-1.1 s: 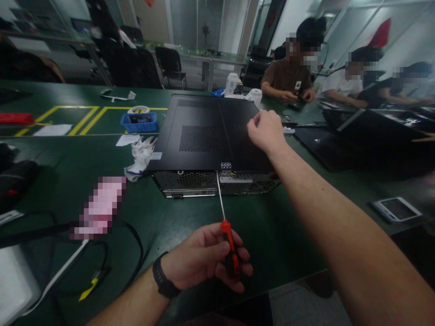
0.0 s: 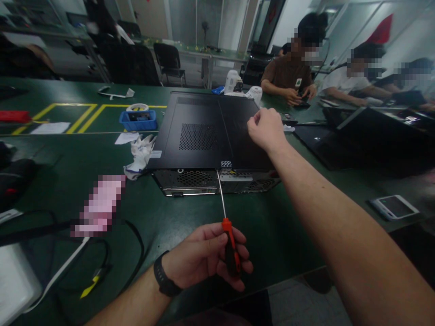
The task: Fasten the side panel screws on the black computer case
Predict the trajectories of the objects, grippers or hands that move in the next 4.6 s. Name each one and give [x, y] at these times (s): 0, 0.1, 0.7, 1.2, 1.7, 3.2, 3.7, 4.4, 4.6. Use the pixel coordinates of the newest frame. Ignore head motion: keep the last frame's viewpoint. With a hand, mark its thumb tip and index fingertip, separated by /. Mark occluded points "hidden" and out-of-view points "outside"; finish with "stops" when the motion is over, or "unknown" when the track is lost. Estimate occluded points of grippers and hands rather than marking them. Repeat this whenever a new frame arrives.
left hand: [226, 239]/[239, 238] [228, 245]/[241, 238] [226, 238]/[237, 236] [228, 240]/[231, 236] [235, 230]/[246, 234] [227, 242]/[235, 238] [226, 241]/[241, 238] [224, 234]/[236, 236] [226, 240]/[241, 237]

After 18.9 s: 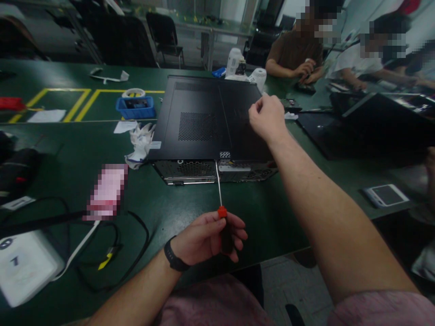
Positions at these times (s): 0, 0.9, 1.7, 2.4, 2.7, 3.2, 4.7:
left hand: [225, 220]/[238, 224] [229, 226]/[243, 224] [230, 231]/[241, 222] [226, 233]/[231, 225] [225, 228]/[237, 224] [223, 225]/[234, 225] [226, 224]/[227, 224]
right hand: [252, 103]/[253, 110] [251, 102]/[253, 109] [254, 106]/[253, 111] [255, 107]/[255, 111] [254, 107]/[255, 111] [255, 107]/[256, 111] [216, 241]/[227, 230]

